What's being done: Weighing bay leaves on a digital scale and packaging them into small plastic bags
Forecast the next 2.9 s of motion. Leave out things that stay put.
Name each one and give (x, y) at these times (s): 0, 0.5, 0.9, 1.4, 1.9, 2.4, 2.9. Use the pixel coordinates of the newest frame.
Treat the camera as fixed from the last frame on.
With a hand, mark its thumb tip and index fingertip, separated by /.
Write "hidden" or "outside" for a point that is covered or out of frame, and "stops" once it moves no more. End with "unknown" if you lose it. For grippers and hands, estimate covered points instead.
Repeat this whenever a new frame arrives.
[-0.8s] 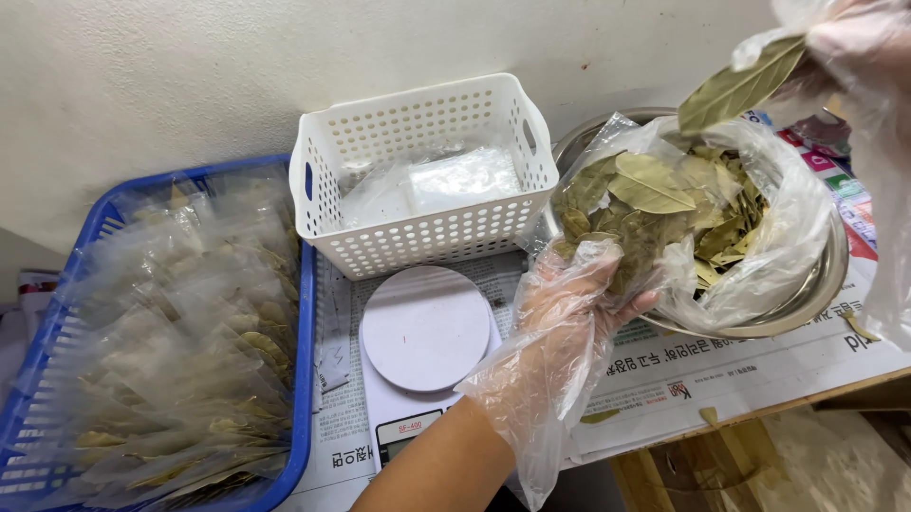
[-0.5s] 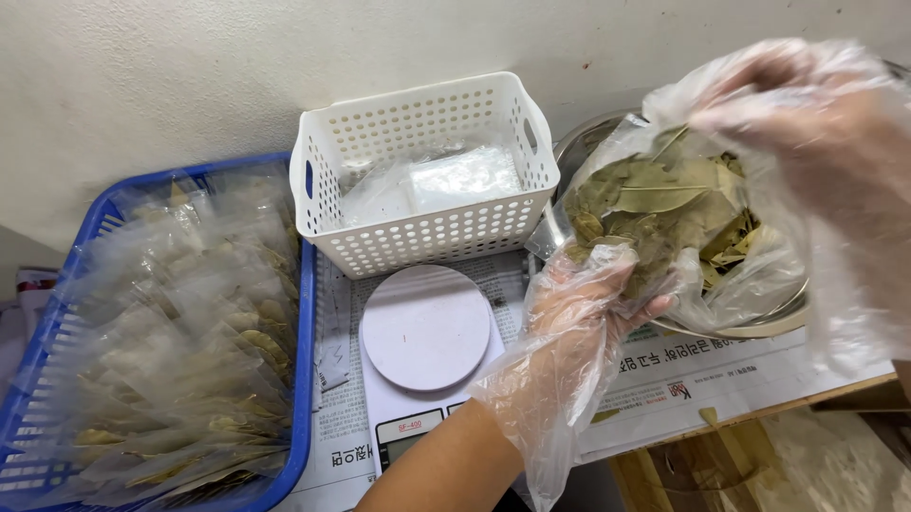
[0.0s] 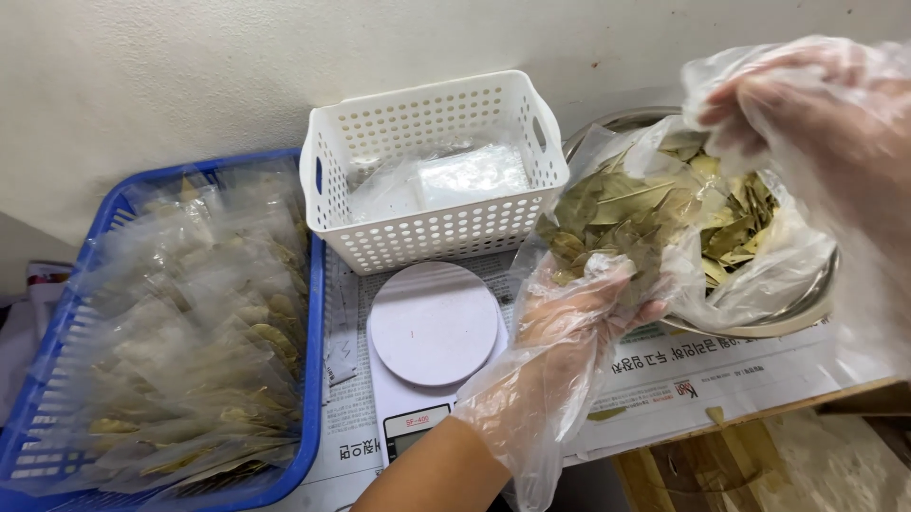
small clear plastic bag of bay leaves: (621, 220) (482, 241) (430, 311) (420, 320) (420, 320) (449, 333) (445, 330)
left hand: (627, 272)/(613, 239) (418, 327)/(363, 272) (390, 382)/(374, 326) (366, 365)/(356, 312) (377, 361)/(358, 307) (423, 375)/(404, 317) (441, 341)/(397, 287)
right hand: (711, 128)/(704, 117) (530, 214)/(526, 198) (442, 274)/(447, 245) (489, 250)/(500, 239) (469, 250)/(482, 257) (465, 276)/(469, 271) (481, 284)/(489, 271)

